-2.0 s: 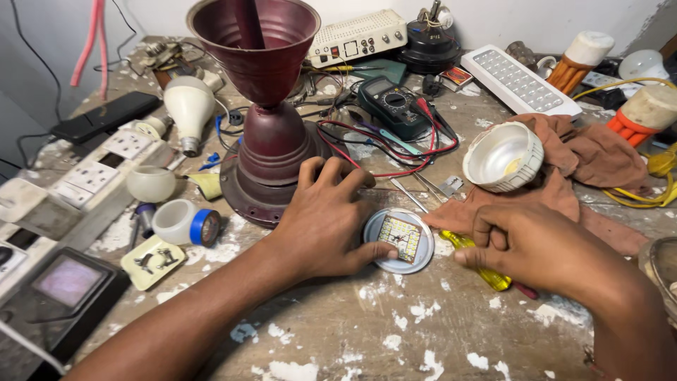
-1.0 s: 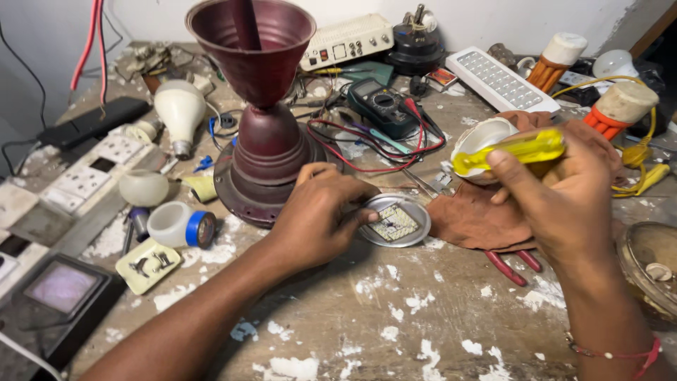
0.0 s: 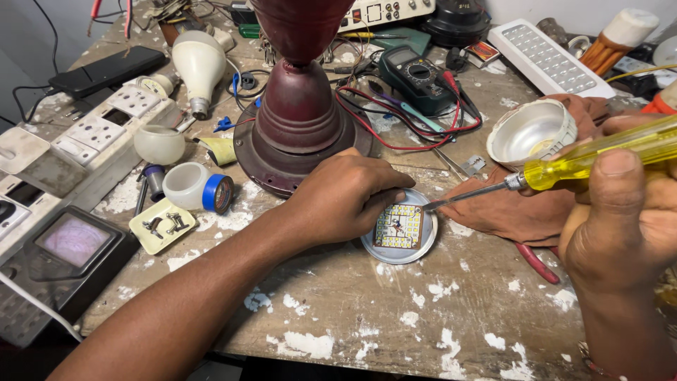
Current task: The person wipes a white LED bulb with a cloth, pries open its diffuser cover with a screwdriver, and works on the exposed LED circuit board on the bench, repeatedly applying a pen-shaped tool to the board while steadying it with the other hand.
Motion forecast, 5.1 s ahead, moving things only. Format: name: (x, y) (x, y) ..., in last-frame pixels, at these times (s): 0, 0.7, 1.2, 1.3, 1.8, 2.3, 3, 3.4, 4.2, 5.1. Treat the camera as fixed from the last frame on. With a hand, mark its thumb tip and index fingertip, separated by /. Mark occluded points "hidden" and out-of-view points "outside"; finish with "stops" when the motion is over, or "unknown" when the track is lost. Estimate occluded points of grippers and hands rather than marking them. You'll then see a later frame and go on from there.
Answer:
round LED circuit board plate: (399, 226) (396, 229) (398, 229) (398, 230) (395, 228) (395, 229) (406, 223) (412, 226) stops
large yellow-handled screwdriver: (555, 171) (538, 170) (529, 170) (523, 167) (508, 158) (566, 258) (562, 300) (540, 293) (536, 290) (533, 289)
left hand: (396, 202)/(405, 188) (393, 204)/(403, 189) (405, 206)/(406, 188) (403, 205)/(407, 187) (394, 202)/(399, 189) (399, 201)/(403, 186) (408, 211)/(413, 182) (411, 213)/(416, 185) stops
right hand: (614, 162)/(606, 141) (586, 156)/(572, 140) (557, 157)/(579, 131) (554, 152)/(576, 125) (533, 154)/(546, 117) (603, 280)/(597, 258) (573, 324)/(561, 290) (553, 298)/(544, 277) (541, 301)/(536, 275) (538, 301)/(536, 275)

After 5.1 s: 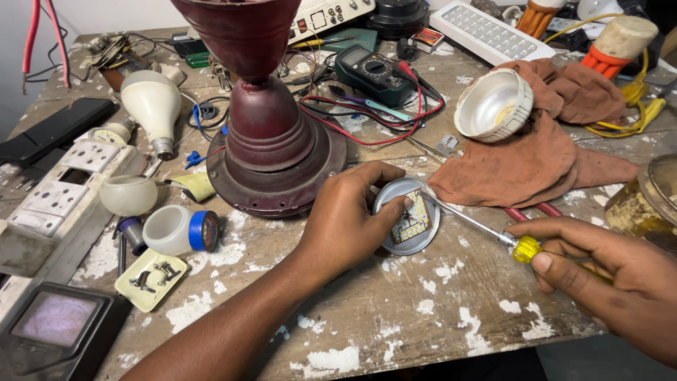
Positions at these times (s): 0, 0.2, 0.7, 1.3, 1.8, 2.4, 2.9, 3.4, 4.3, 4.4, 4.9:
large yellow-handled screwdriver: (527, 250) (524, 250) (535, 244) (533, 215) (542, 187) (542, 241) (536, 256) (526, 254) (498, 214) (480, 213) (479, 231)
left hand: (403, 202)/(399, 177) (403, 203)/(398, 178) (405, 201)/(405, 175) (403, 199)/(410, 175) (403, 199)/(410, 178) (400, 202)/(401, 180) (395, 202)/(398, 179) (393, 202)/(395, 178) (392, 201)/(391, 178) (391, 201)/(391, 176) (393, 214)/(394, 189)
right hand: (534, 260)/(525, 236) (533, 260)/(519, 236) (533, 260)/(519, 229) (562, 227)/(529, 206) (585, 211)/(521, 188) (547, 255)/(529, 221) (546, 268)/(533, 243) (535, 261)/(528, 245) (492, 228)/(496, 201) (476, 232)/(481, 204) (507, 209)/(525, 179)

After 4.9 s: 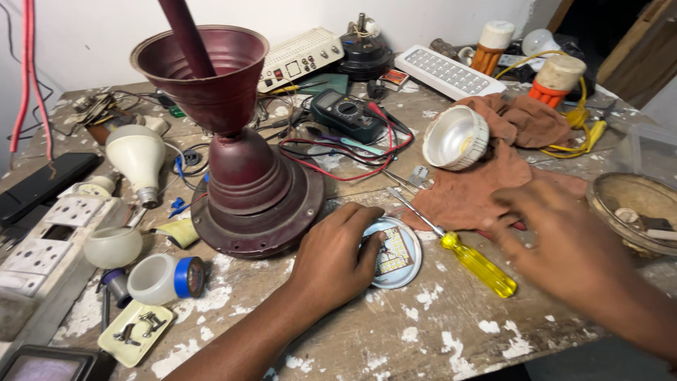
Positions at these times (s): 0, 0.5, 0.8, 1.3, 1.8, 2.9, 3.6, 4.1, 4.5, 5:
clear plastic tool box: (647, 157) (647, 157) outside outside outside (596, 148) (594, 135) (600, 123) stops
small orange precision screwdriver: hidden hidden hidden outside outside outside outside outside outside (500, 197)
left hand: (378, 240)/(378, 216) (390, 234)/(385, 203) (478, 212)/(473, 182) (641, 164)/(604, 165) (576, 112)/(539, 117) (506, 192)/(470, 171) (505, 214)/(504, 201) (511, 235)/(508, 220) (509, 227)/(506, 216) (505, 221)/(504, 212)
right hand: (483, 228)/(496, 198) outside outside outside outside (571, 199)/(565, 180) (528, 197)/(509, 183) (561, 196)/(521, 194) (557, 196)/(516, 188) (553, 191)/(535, 186)

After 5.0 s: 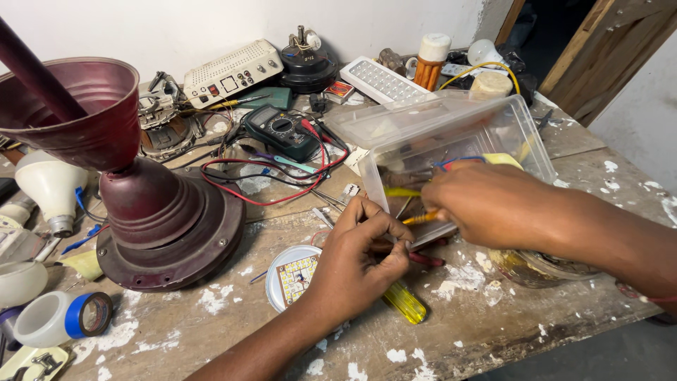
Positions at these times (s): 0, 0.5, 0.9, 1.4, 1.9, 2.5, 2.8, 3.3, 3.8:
round LED circuit board plate: (297, 278) (297, 278) (297, 278) (297, 278) (297, 278) (297, 278) (297, 278) (301, 285) (282, 261)
clear plastic tool box: (457, 167) (442, 167) (456, 167) stops
small orange precision screwdriver: (421, 219) (474, 172) (363, 151) (352, 148) (358, 164) (335, 200) (334, 206) (317, 218) (325, 211)
left hand: (401, 252)/(402, 243) (393, 235)/(388, 204) (307, 168)/(314, 172) (311, 182)/(312, 166) (310, 200)/(309, 198) (284, 239)/(284, 238) (269, 249)/(263, 237) (291, 277)/(288, 253) (276, 244)/(272, 222)
right hand: (455, 218)/(441, 212) (469, 184)/(467, 165) (362, 151)/(360, 151) (348, 141)/(353, 141) (353, 164)/(353, 156) (328, 198)/(325, 192) (329, 201)/(325, 199) (305, 224)/(307, 222) (315, 207)/(316, 206)

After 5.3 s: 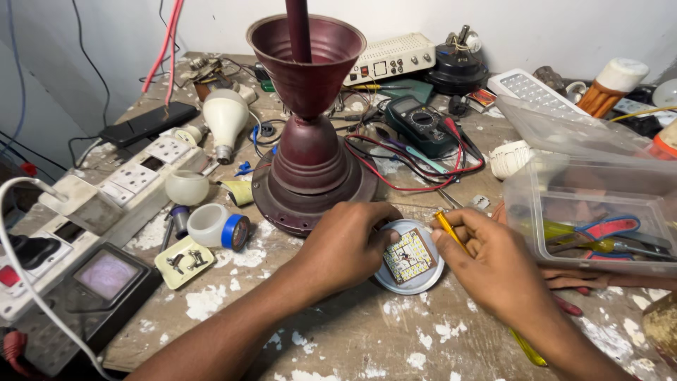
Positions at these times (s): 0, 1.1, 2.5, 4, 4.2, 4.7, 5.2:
round LED circuit board plate: (408, 257) (410, 260) (410, 260) (415, 264) (415, 266) (415, 265) (416, 271)
small orange precision screwdriver: (451, 232) (460, 217) (460, 226) (457, 218) (451, 225) stops
left hand: (393, 237)/(397, 222) (399, 239)/(399, 228) (401, 239)/(403, 227) (404, 241)/(408, 223) (405, 241)/(409, 223) (406, 239)/(411, 225) (406, 243)/(411, 230)
right hand: (434, 236)/(431, 231) (452, 224)/(451, 204) (453, 230)/(449, 225) (454, 225)/(466, 190) (454, 227)/(457, 204) (462, 222)/(453, 200) (449, 234)/(446, 199)

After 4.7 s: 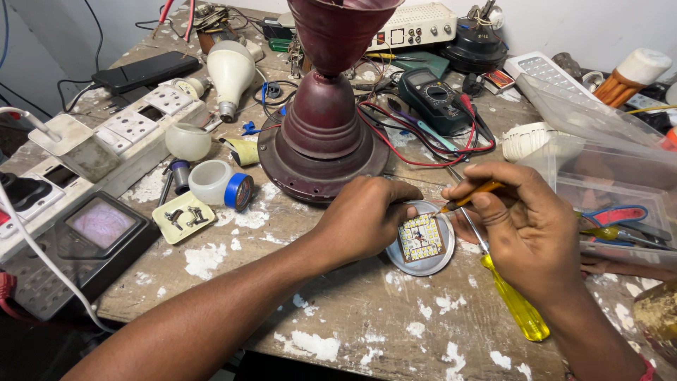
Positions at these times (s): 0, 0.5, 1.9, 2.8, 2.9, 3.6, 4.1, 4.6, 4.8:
small orange precision screwdriver: (469, 196) (468, 200) (471, 200) (474, 200) (472, 199) (470, 199) (468, 201) (488, 184) (480, 184)
left hand: (413, 212)/(419, 199) (412, 216)/(419, 204) (414, 217)/(419, 204) (414, 218)/(417, 204) (415, 218)/(418, 204) (412, 219)/(415, 205) (414, 217)/(419, 204) (419, 220)/(421, 200) (422, 231)/(427, 195)
right hand: (475, 197)/(469, 174) (461, 208)/(463, 172) (461, 207)/(465, 161) (465, 202)/(469, 153) (466, 202)/(469, 151) (470, 204)/(467, 155) (469, 204)/(462, 162) (486, 193)/(520, 141) (477, 185)/(517, 142)

